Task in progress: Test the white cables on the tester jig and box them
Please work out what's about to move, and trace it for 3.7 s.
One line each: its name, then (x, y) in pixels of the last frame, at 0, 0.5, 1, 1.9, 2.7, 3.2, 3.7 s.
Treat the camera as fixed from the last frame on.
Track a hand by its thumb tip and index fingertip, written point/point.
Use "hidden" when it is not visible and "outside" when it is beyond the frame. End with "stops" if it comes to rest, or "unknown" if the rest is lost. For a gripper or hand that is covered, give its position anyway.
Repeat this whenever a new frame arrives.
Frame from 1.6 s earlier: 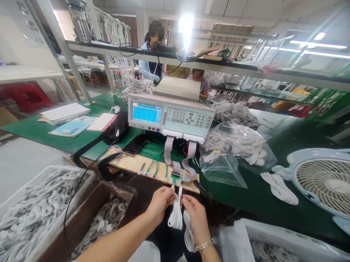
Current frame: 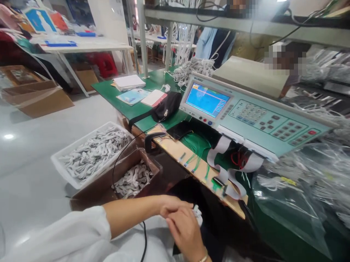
coiled white cable: (196, 215) (198, 215) (215, 233) (213, 223) (212, 223) (213, 219) (214, 215)
left hand: (189, 207)/(185, 211) (207, 224)/(204, 207) (223, 249)/(221, 227) (218, 205)/(210, 206) (214, 201)/(209, 206) (217, 200)/(214, 206) (219, 192)/(219, 205)
right hand: (171, 220)/(168, 221) (208, 215)/(210, 208) (224, 220)/(218, 216) (223, 216)/(218, 209) stops

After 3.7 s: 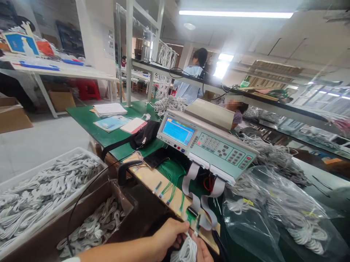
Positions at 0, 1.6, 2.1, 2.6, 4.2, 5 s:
coiled white cable: hidden hidden outside (175, 246) outside outside

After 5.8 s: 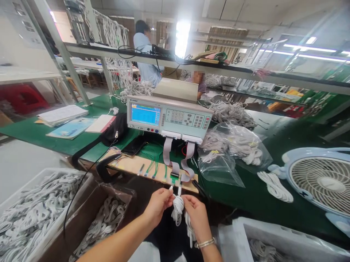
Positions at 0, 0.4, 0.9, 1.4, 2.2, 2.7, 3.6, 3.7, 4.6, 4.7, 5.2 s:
coiled white cable: (190, 231) (188, 228) (187, 228) (187, 228) (174, 222) (166, 219) (167, 214) (168, 217) (175, 216) (175, 217) (177, 207)
left hand: (173, 189)/(171, 195) (173, 189)/(171, 195) (173, 189)/(171, 195) (173, 188)/(172, 195) (172, 181)/(178, 189) (164, 222)/(165, 207) (173, 206)/(172, 204) (174, 208)/(174, 206) (178, 206)/(179, 201) (176, 202)/(175, 202) (172, 191)/(169, 196)
right hand: (182, 197)/(180, 197) (182, 197)/(180, 196) (182, 197)/(180, 197) (181, 196)/(179, 195) (178, 188)/(174, 190) (165, 208)/(163, 215) (177, 206)/(174, 205) (177, 207)/(175, 206) (178, 204)/(178, 200) (177, 204)/(176, 203) (178, 192)/(176, 190)

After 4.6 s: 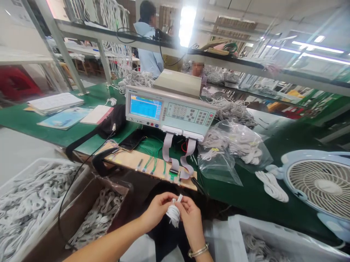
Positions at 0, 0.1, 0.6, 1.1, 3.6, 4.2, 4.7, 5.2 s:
coiled white cable: (173, 213) (173, 214) (176, 205) (175, 203) hidden hidden hidden hidden
coiled white cable: hidden hidden hidden hidden hidden hidden outside (168, 207)
coiled white cable: hidden hidden hidden hidden hidden hidden outside (181, 216)
left hand: (176, 204)/(178, 199) (175, 200)/(174, 199) (171, 188)/(168, 193) (172, 185)/(168, 192) unknown
right hand: (176, 201)/(176, 197) (176, 202)/(175, 200) (177, 189)/(175, 187) (179, 193)/(177, 191) unknown

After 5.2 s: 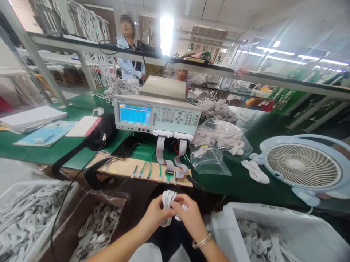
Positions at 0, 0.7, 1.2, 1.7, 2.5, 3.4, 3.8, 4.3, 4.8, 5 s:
coiled white cable: (167, 206) (174, 207) (172, 203) (174, 202) (171, 199) hidden hidden hidden hidden hidden
coiled white cable: (180, 212) (186, 213) (181, 213) (187, 218) (181, 214) (163, 219) (166, 222) (172, 219) (175, 208) (175, 206)
left hand: (176, 212)/(174, 198) (169, 194)/(171, 196) (168, 187)/(165, 193) (170, 185)/(167, 193) (166, 178)/(174, 187) (161, 214)/(160, 208) (170, 221)/(173, 214) (173, 205)/(174, 207) (173, 199)/(169, 193) (170, 197)/(169, 195)
right hand: (177, 201)/(177, 205) (176, 190)/(173, 188) (176, 188)/(173, 186) (177, 191)/(176, 191) (176, 187)/(171, 189) (163, 206)/(163, 213) (173, 189)/(168, 190) (177, 200)/(177, 197) (177, 198)/(175, 196) (176, 191)/(173, 189)

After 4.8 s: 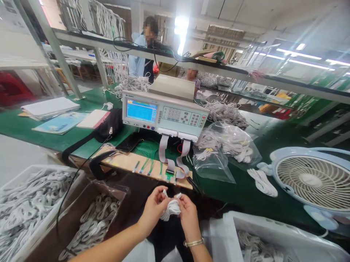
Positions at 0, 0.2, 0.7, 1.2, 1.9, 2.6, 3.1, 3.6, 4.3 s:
coiled white cable: (172, 208) (172, 206) (174, 204) (173, 202) (172, 200) (163, 221) hidden hidden hidden
left hand: (170, 199)/(168, 193) (168, 196)/(167, 194) (166, 191)/(167, 192) (167, 187)/(164, 191) (166, 177)/(172, 184) unknown
right hand: (175, 199)/(173, 196) (174, 192)/(172, 189) (175, 188)/(172, 186) (175, 187)/(173, 186) (174, 186)/(171, 186) (168, 205)/(166, 212) outside outside (177, 209)/(177, 216)

